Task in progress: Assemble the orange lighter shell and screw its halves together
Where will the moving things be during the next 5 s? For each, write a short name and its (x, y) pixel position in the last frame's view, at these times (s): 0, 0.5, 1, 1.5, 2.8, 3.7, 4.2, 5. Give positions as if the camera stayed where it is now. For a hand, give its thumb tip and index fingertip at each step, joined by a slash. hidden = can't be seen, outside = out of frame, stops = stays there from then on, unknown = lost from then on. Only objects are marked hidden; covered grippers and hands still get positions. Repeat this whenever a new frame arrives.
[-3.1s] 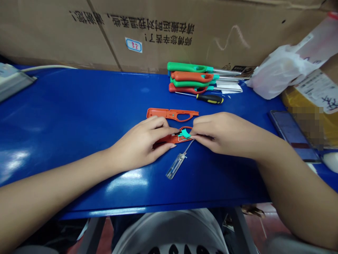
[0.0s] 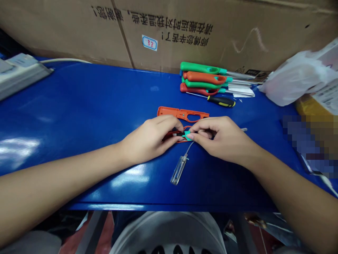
clear fuel tank with tube: (179, 170) (179, 170) (179, 170) (179, 170) (179, 170) (181, 168) (178, 141) (174, 138)
left hand: (181, 138)/(181, 135) (181, 138)/(182, 133) (181, 135)/(187, 123) (183, 140)/(188, 128) (183, 133)/(188, 124) (188, 178)/(165, 166) (169, 144)/(171, 144) (168, 138)/(174, 138)
right hand: (190, 135)/(191, 140) (190, 134)/(189, 142) (195, 131)/(195, 124) (191, 141)/(194, 135) (206, 132)/(203, 135) (207, 137)/(205, 138) (214, 138)/(212, 141) (216, 138)/(212, 142)

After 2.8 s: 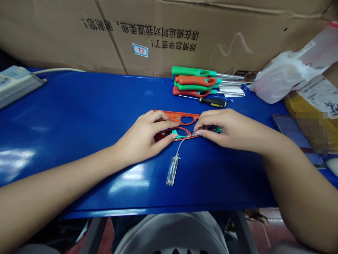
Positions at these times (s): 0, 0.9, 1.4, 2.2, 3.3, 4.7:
clear fuel tank with tube: (173, 170) (174, 168) (170, 143) (167, 141) stops
green lighter trigger: (176, 134) (186, 137) (186, 137) (186, 137) (185, 138) (183, 138)
left hand: (176, 135)/(181, 126) (182, 179)/(159, 169) (163, 147)/(165, 146) (162, 141)/(167, 141) (169, 141)/(173, 139) (169, 140)/(172, 138)
right hand: (198, 133)/(196, 136) (200, 138)/(199, 139) (206, 138)/(205, 142) (208, 138)/(205, 143) (188, 130)/(190, 140) (185, 136)/(186, 143)

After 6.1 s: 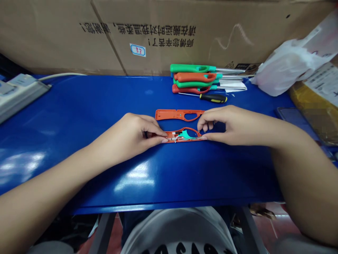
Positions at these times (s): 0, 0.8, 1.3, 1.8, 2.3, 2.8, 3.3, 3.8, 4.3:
left hand: (168, 140)/(170, 139) (172, 140)/(178, 134) (169, 143)/(180, 140) (168, 143)/(176, 139) (168, 143)/(179, 138) (168, 141)/(179, 138) (168, 141)/(180, 138) (169, 141)/(180, 138) (169, 142)/(177, 138)
right hand: (202, 137)/(199, 134) (199, 140)/(204, 140) (195, 138)/(203, 137) (195, 138)/(201, 137) (206, 135)/(206, 137) (204, 135)/(205, 136) (201, 135)/(201, 137) (198, 135)/(202, 138) (201, 133)/(200, 138)

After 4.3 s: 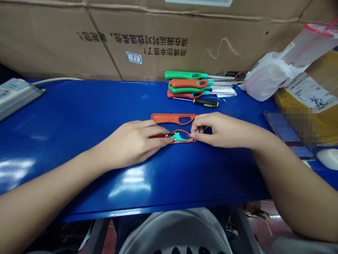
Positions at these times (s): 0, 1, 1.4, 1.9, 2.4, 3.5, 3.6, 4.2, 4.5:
orange shell cover half: (174, 119) (174, 119) (174, 119) (174, 119) (174, 119) (168, 117) (170, 113) (172, 133) (173, 134)
left hand: (164, 145)/(172, 141) (158, 137)/(162, 136) (157, 131)/(163, 133) (160, 135)/(163, 135) (164, 140)/(166, 136) (162, 122)/(159, 112) (160, 114)/(162, 113) (165, 142)/(165, 132) (165, 143)/(166, 133)
right hand: (194, 137)/(194, 141) (192, 142)/(198, 139) (193, 139)/(201, 137) (196, 138)/(203, 137) (196, 139)/(201, 138) (197, 111)/(192, 113) (198, 108)/(193, 110) (202, 137)/(199, 137) (203, 138)/(203, 138)

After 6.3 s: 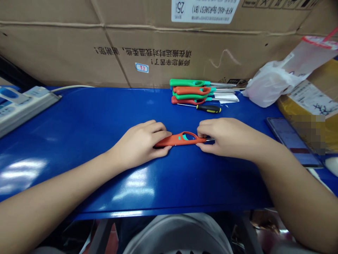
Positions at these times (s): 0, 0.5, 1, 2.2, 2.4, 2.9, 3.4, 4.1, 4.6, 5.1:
orange lighter body with metal nozzle: (178, 143) (179, 134) (179, 136) (179, 138) (180, 134) (177, 141) (177, 142) (175, 131) (174, 136) (173, 141)
orange shell cover half: (177, 138) (179, 130) (179, 133) (178, 133) (178, 130) (177, 138) (177, 139) (175, 132) (174, 138) (173, 144)
left hand: (169, 146)/(171, 138) (169, 138)/(170, 130) (167, 140)/(164, 140) (175, 139)/(169, 148) (172, 127)/(176, 126) (173, 147)/(180, 138) (172, 146)/(177, 138) (165, 135)/(169, 131) (166, 142)/(170, 137) (172, 150)/(178, 143)
right hand: (202, 143)/(206, 143) (201, 135)/(203, 134) (200, 135)/(203, 136) (183, 143)/(178, 129) (185, 139)/(177, 125) (184, 143)/(179, 137) (182, 145)/(184, 143) (190, 140)/(199, 137) (191, 140)/(200, 141) (186, 140)/(196, 145)

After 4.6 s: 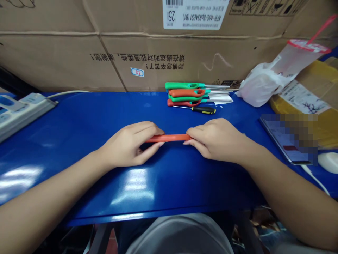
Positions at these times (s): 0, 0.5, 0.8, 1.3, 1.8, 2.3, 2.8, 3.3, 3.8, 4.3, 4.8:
orange lighter body with metal nozzle: (170, 138) (169, 143) (174, 136) (178, 140) (176, 140) (178, 145) (178, 144) (181, 145) (188, 151) stops
green lighter trigger: hidden (177, 143) (186, 134) (193, 137) (186, 140) (187, 145) (186, 144) (190, 145) (197, 150) stops
black and yellow screwdriver: (199, 109) (199, 109) (199, 109) (199, 109) (199, 109) (199, 109) (245, 77) (243, 80) (205, 109) (201, 111) (201, 113)
left hand: (162, 145)/(166, 139) (168, 152)/(174, 145) (167, 145)/(168, 144) (173, 153)/(172, 139) (171, 145)/(169, 145) (168, 150)/(172, 143) (166, 148)/(170, 142) (170, 151)/(173, 144) (178, 155)/(179, 136) (172, 144)/(174, 142) (174, 146)/(175, 146)
right hand: (187, 141)/(196, 142) (182, 141)/(192, 146) (191, 130)/(195, 136) (184, 147)/(187, 142) (189, 120)/(186, 123) (203, 113)/(203, 109) (248, 63)/(250, 72) (248, 63)/(251, 74) (222, 86)/(212, 97) (218, 87)/(208, 102) (217, 93)/(209, 100)

